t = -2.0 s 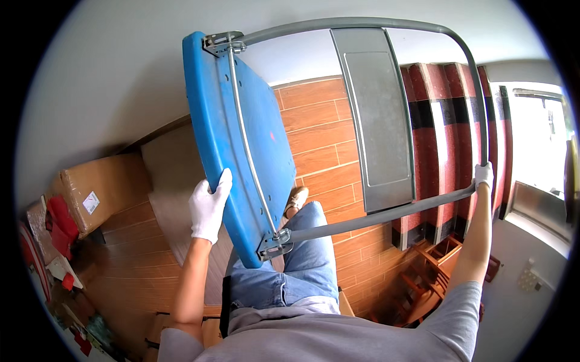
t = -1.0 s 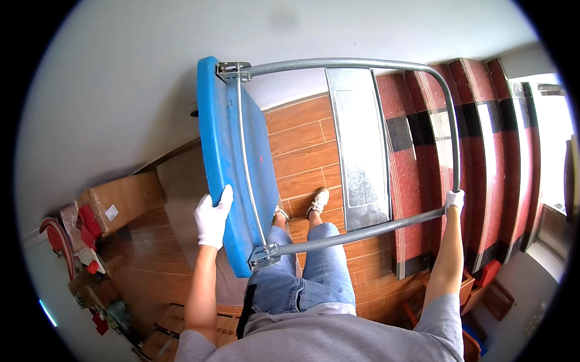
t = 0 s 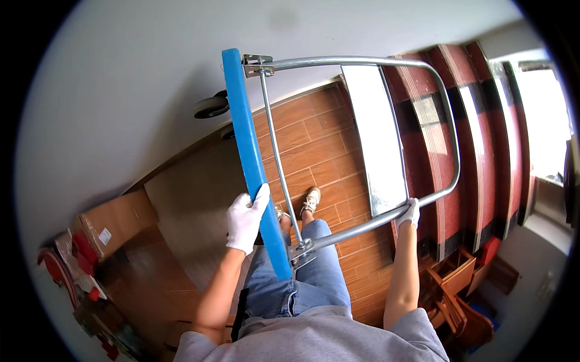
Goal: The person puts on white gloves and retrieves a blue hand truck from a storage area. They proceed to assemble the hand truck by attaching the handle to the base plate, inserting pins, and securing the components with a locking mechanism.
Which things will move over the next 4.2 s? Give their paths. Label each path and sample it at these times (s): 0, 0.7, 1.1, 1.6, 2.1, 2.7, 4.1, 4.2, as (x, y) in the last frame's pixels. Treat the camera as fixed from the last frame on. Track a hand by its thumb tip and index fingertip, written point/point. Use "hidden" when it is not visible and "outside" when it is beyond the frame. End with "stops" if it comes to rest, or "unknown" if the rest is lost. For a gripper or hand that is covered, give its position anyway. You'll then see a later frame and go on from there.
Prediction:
blue hand truck with metal handle: (256, 167) (255, 169) (281, 165) (283, 159) (307, 152) (340, 149) (348, 151) (338, 157)
left hand: (265, 189)/(261, 207) (269, 190)/(268, 202) (296, 186)/(294, 204) (324, 179)/(319, 199) (325, 172)/(323, 194) (343, 182)/(343, 200) (318, 187)/(319, 200) (316, 190)/(317, 204)
right hand: (410, 198)/(408, 201) (405, 194)/(404, 196) (404, 190)/(403, 193) (405, 180)/(400, 182) (417, 179)/(408, 184) (440, 173)/(431, 178) (463, 175)/(457, 178) (462, 173)/(456, 176)

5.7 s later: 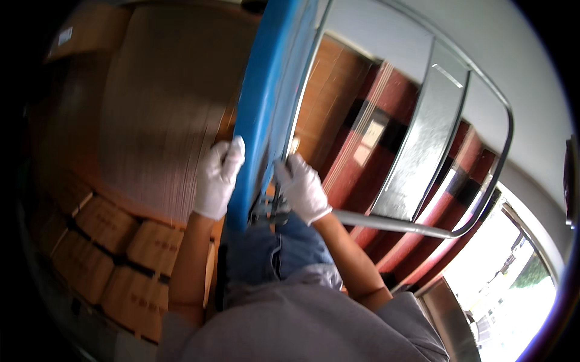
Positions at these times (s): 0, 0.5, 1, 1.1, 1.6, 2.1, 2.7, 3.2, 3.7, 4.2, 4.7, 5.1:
blue hand truck with metal handle: (270, 100) (265, 118) (264, 126) (268, 123) (278, 122) (266, 127) (261, 125) (268, 125) (274, 124) (267, 126) (257, 124) (259, 124)
left hand: (232, 143)/(234, 164) (251, 214)/(244, 210) (251, 224)/(241, 211) (244, 223)/(238, 210) (239, 210)/(241, 205) (233, 207)/(237, 201) (234, 205)/(232, 207) (241, 204)/(240, 210) (235, 210)/(248, 210) (230, 216)/(239, 210) (222, 199)/(230, 202) (222, 212)/(231, 213)
right hand: (279, 166)/(285, 171) (283, 164)/(285, 169) (270, 219)/(272, 213) (266, 222)/(268, 213) (268, 219)/(272, 214) (262, 216)/(265, 212) (258, 219)/(261, 213) (264, 215)/(267, 210) (263, 219)/(267, 217) (289, 224)/(295, 201) (292, 213)/(309, 211) (292, 213)/(308, 211)

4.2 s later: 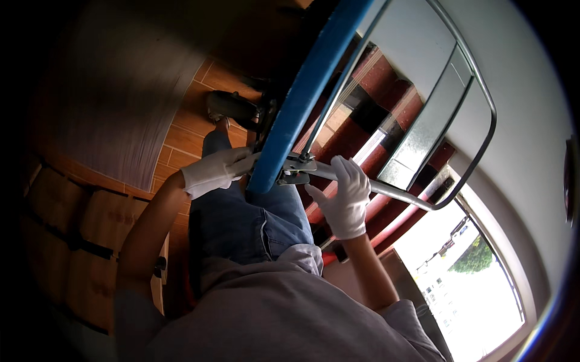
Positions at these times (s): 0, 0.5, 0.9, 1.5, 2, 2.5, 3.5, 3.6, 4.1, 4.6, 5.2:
blue hand truck with metal handle: (306, 81) (282, 77) (281, 78) (283, 82) (278, 84) (281, 82) (277, 81) (280, 82) (282, 86) (277, 86) (284, 86)
left hand: (243, 178)/(252, 170) (228, 157)/(234, 161) (226, 173)/(230, 175) (239, 169)/(241, 161) (232, 164)/(236, 173) (247, 162)/(246, 157) (241, 160)/(229, 171) (248, 159)/(240, 161) (250, 165)/(239, 158) (246, 169)/(248, 159) (248, 172)/(254, 161)
right hand: (314, 187)/(332, 162) (309, 175)/(324, 174) (310, 175)/(322, 174) (310, 175)/(326, 175) (310, 176)/(325, 174) (313, 174)/(325, 172) (311, 175)/(324, 173) (313, 176)/(325, 175) (312, 177)/(324, 174) (311, 176)/(325, 173) (316, 178)/(328, 174)

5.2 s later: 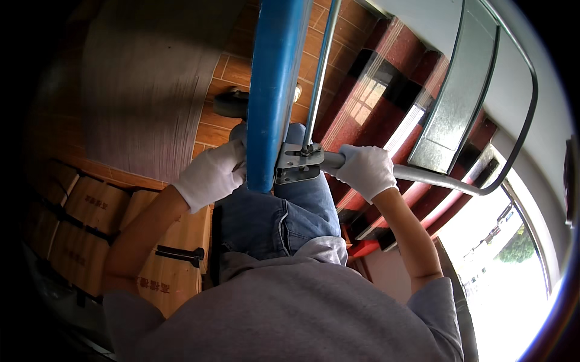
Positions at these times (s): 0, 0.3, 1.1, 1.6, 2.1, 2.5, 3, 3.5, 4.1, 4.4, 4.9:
blue hand truck with metal handle: (276, 71) (276, 69) (305, 23) (311, 3) (300, 9) (301, 15) (313, 29) (326, 40) outside outside outside
left hand: (248, 167)/(254, 155) (254, 168)/(262, 154) (297, 124)/(284, 117) (316, 109)/(288, 99) outside outside outside unknown
right hand: (328, 167)/(344, 161) (327, 168)/(345, 163) (330, 179)/(346, 169) (456, 3)/(442, 6) outside outside outside (475, 2)/(474, 9) (472, 4)/(469, 8) stops

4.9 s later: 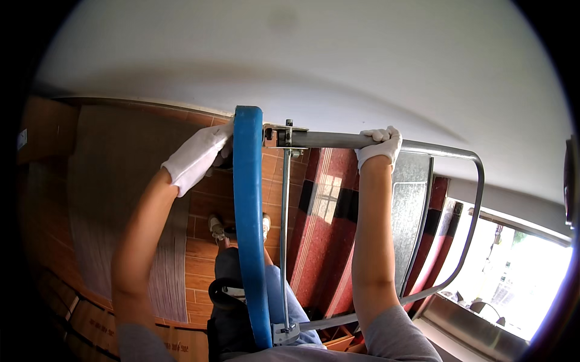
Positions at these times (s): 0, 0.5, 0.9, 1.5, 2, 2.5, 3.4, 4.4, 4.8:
blue hand truck with metal handle: (251, 233) (250, 237) (246, 236) (241, 243) (242, 241) (251, 256) (254, 254) (264, 233) (274, 252)
left hand: (239, 121)/(235, 150) (238, 126)/(235, 133) (229, 125)/(230, 127) (235, 107)/(232, 118) (232, 110)/(233, 110) (236, 110)/(231, 98) (229, 114)/(224, 105) (231, 99)/(229, 104) (218, 153)/(217, 168)
right hand: (392, 127)/(389, 137) (392, 128)/(390, 139) (392, 127)/(389, 135) (390, 125)/(389, 133) (391, 124)/(387, 135) (390, 125)/(384, 133) (393, 128)/(390, 137) (403, 151)/(396, 157) (353, 180)/(348, 188)

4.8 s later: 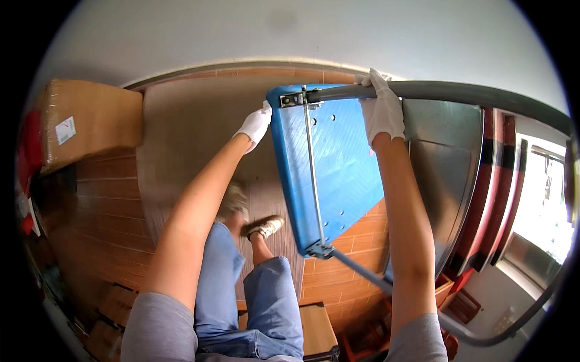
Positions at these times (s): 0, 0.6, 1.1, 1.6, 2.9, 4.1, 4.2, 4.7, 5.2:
blue hand truck with metal handle: (326, 167) (282, 162) (269, 148) (290, 150) stops
left hand: (263, 98)/(267, 113) (259, 134)/(271, 143) (264, 137)/(266, 143) (269, 140)/(263, 142) stops
right hand: (365, 68)/(364, 75) (284, 124)/(285, 129) (272, 117)/(272, 124) (270, 152)/(274, 149) (268, 139)/(271, 139) stops

